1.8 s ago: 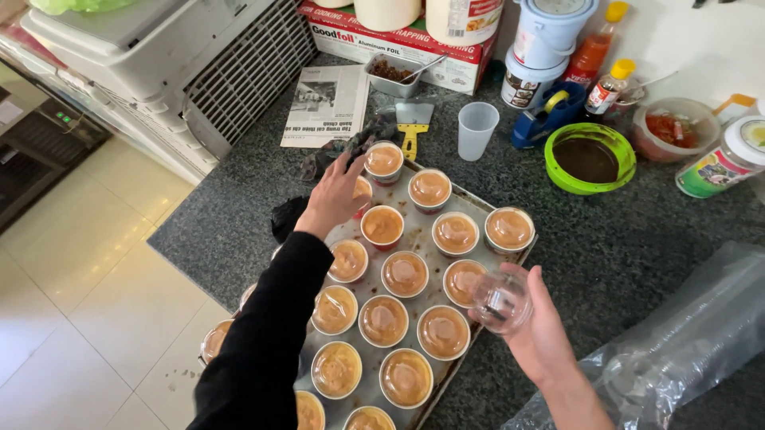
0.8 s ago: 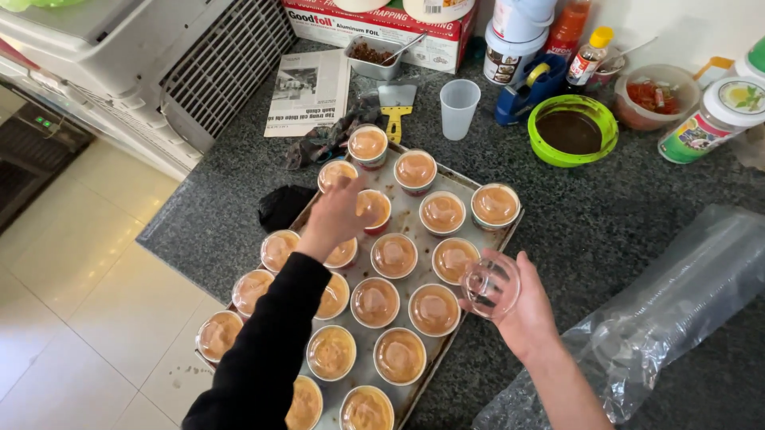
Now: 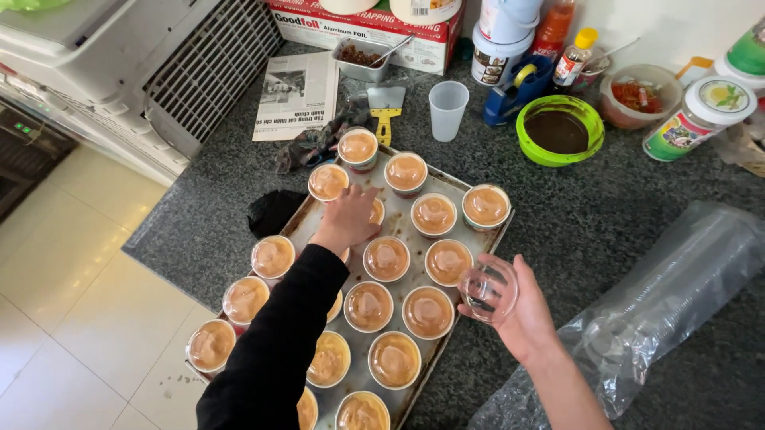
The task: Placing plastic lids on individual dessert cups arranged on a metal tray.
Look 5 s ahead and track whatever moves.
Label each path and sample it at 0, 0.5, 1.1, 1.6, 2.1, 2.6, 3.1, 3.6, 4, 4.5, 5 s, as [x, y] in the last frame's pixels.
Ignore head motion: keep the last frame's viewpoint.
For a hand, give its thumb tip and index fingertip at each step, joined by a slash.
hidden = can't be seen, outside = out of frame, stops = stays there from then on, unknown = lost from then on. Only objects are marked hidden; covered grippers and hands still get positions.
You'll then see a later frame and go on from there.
clear plastic dome lid: [488, 290] [510, 318] outside hidden hidden hidden hidden hidden hidden hidden hidden
long plastic sleeve of lids: [633, 317] [633, 317] [633, 317] [621, 315] [621, 328] [610, 323] [591, 309] [582, 298] [549, 336] outside outside
left hand: [379, 226]/[376, 189] [507, 370]/[505, 303] outside outside outside/[593, 385] [586, 404]/[628, 369] [587, 392]/[615, 376] outside outside/[516, 429] outside unknown
right hand: [517, 256]/[481, 259] [546, 282]/[520, 277] outside outside outside outside outside [578, 339]/[579, 357] outside/[533, 428] outside outside

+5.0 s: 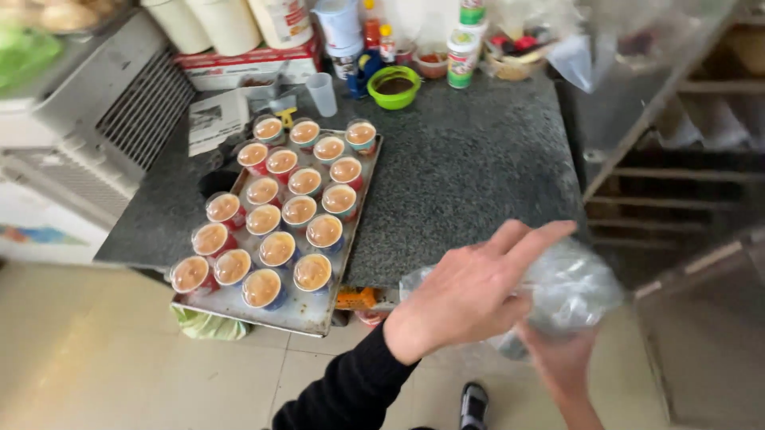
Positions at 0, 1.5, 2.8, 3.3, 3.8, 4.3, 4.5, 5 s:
long plastic sleeve of lids: [556, 293] hidden [440, 289] [459, 213] [441, 189] stops

